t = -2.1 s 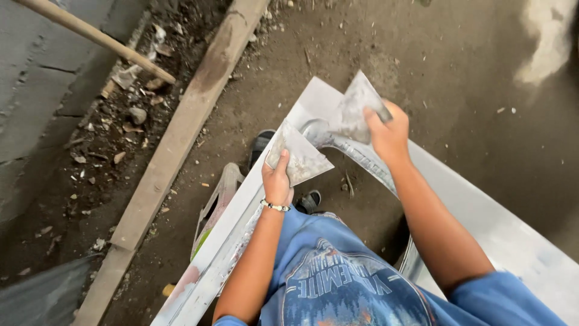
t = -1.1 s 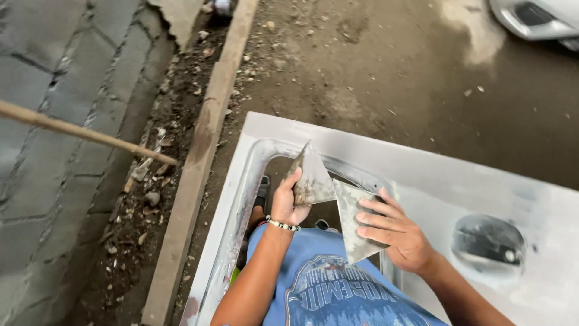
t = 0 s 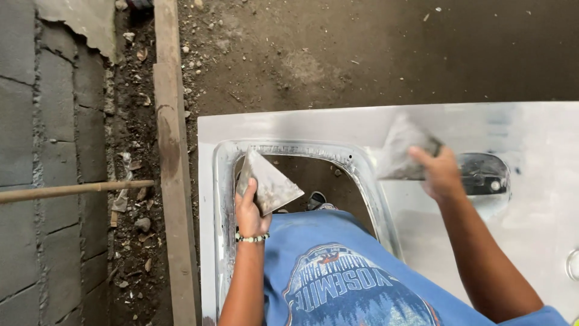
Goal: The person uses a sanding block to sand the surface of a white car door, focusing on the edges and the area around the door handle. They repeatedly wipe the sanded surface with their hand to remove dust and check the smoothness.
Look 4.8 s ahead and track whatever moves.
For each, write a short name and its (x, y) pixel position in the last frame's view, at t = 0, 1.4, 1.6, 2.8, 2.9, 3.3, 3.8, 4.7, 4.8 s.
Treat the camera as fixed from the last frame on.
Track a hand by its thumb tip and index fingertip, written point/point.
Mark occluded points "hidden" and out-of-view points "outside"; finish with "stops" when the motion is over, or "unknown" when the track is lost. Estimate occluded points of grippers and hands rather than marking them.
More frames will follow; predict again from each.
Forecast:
metal putty scraper blade: (267, 183) (291, 180) (310, 175) (298, 173) (294, 173) (286, 177) (278, 179) (269, 177) (266, 178)
metal putty scraper blade: (404, 150) (385, 132) (367, 124) (328, 114) (334, 114) (325, 113) (296, 116) (268, 117) (267, 116)
left hand: (252, 180)/(252, 170) (281, 178)/(282, 169) (299, 175)/(298, 165) (288, 178)/(289, 166) (284, 180)/(284, 166) (276, 186)/(274, 172) (268, 189)/(265, 177) (260, 187)/(255, 176) (257, 188)/(251, 176)
right hand: (417, 150)/(416, 129) (387, 128)/(393, 126) (376, 121)/(383, 119) (334, 112)/(342, 107) (334, 113)/(340, 110) (325, 110)/(331, 107) (298, 114)/(305, 111) (270, 117)/(276, 117) (269, 119)/(275, 120)

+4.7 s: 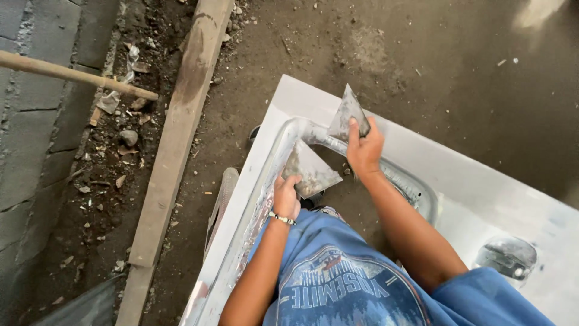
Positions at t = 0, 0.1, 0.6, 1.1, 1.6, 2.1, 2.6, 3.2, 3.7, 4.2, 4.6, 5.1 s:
metal putty scraper blade: (309, 170) (308, 171) (294, 170) (292, 167) (292, 168) (292, 169) (293, 169) (289, 168) (284, 168) (282, 166) (280, 166) (283, 162)
metal putty scraper blade: (348, 116) (348, 115) (327, 113) (334, 126) (323, 129) (322, 128) (330, 133) (328, 132) (327, 131) (320, 117) (309, 113) (336, 135)
left hand: (298, 177)/(294, 161) (296, 178)/(291, 160) (283, 177)/(280, 158) (283, 175)/(278, 157) (283, 176)/(279, 158) (283, 177)/(279, 161) (282, 177)/(277, 161) (280, 176)/(275, 160) (275, 176)/(271, 159) (272, 176)/(266, 158) (273, 175)/(268, 158) (271, 169)/(269, 153)
right hand: (353, 119)/(356, 120) (350, 120)/(353, 122) (335, 121)/(338, 116) (334, 139)/(339, 141) (323, 141)/(327, 141) (324, 143)/(328, 148) (327, 146)/(331, 150) (322, 144)/(317, 142) (322, 144)/(317, 142) (321, 129)/(318, 131) (314, 123)/(313, 126) (334, 148)/(331, 133)

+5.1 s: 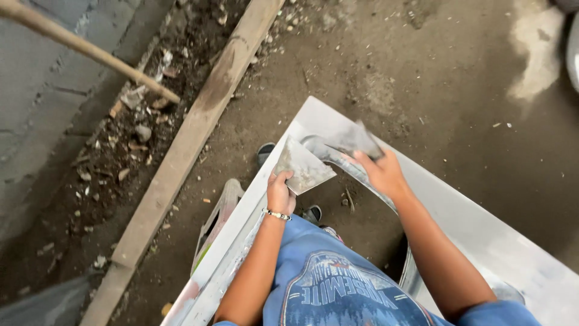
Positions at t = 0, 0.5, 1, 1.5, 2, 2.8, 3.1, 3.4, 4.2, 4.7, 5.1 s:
metal putty scraper blade: (301, 167) (399, 180) (492, 302) outside outside outside outside outside outside outside outside
metal putty scraper blade: (357, 142) (444, 233) outside outside outside outside outside outside outside outside outside
left hand: (290, 173)/(288, 158) (384, 176)/(405, 161) (490, 287)/(505, 291) outside outside outside outside outside outside outside outside
right hand: (356, 154)/(352, 141) (436, 241)/(450, 219) outside outside outside outside outside outside outside outside outside

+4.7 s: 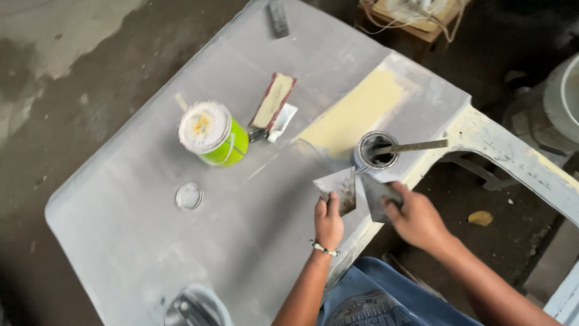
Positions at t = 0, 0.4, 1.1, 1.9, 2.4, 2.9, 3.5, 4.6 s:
metal putty scraper blade: (338, 190) (303, 267) outside outside outside outside outside outside
metal putty scraper blade: (378, 197) (311, 281) hidden hidden hidden hidden outside hidden
left hand: (334, 193)/(340, 192) (314, 287)/(313, 274) outside outside outside outside outside outside
right hand: (390, 204)/(396, 185) (329, 299)/(310, 277) outside outside outside outside outside outside

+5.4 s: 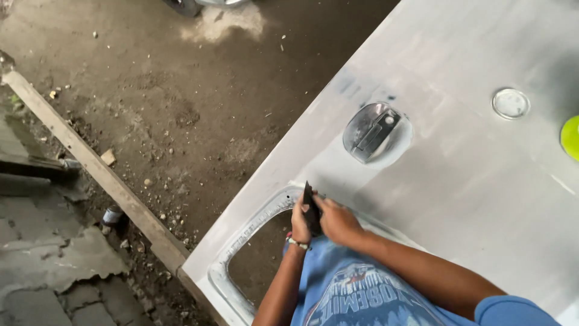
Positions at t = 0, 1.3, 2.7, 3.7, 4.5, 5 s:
metal putty scraper blade: (310, 206) (310, 204) (294, 196) (298, 224) (283, 177) (281, 179)
metal putty scraper blade: hidden hidden (305, 166) (295, 177) hidden hidden
left hand: (303, 204)/(312, 191) (304, 199)/(315, 184) (283, 168)/(311, 179) (296, 184)/(323, 202) (273, 171)/(295, 169) (272, 174)/(293, 170)
right hand: (324, 223)/(314, 200) (328, 220)/(317, 197) (311, 183)/(311, 166) (304, 199)/(291, 175) (290, 209)/(284, 185) (294, 213)/(284, 188)

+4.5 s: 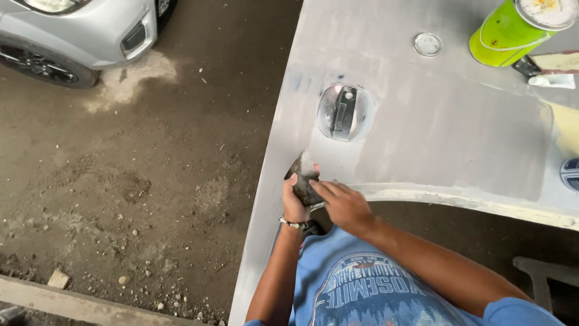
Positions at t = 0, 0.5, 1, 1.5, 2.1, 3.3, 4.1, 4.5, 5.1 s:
metal putty scraper blade: (304, 177) (300, 181) (296, 180) (299, 181) (290, 173) (293, 165) (297, 170) (298, 173) (305, 170)
left hand: (293, 176)/(310, 165) (290, 181)/(307, 169) (284, 179)/(303, 166) (287, 180)/(305, 170) (278, 172)/(293, 156) (290, 172)/(301, 159) (299, 180)/(307, 185) (287, 173)/(303, 160) (307, 180)/(313, 168)
right hand: (329, 201)/(315, 182) (331, 204)/(311, 186) (329, 199)/(311, 182) (327, 201)/(313, 179) (329, 205)/(310, 188) (316, 187)/(304, 165) (314, 182)/(308, 159) (326, 197)/(311, 179) (321, 179)/(314, 160)

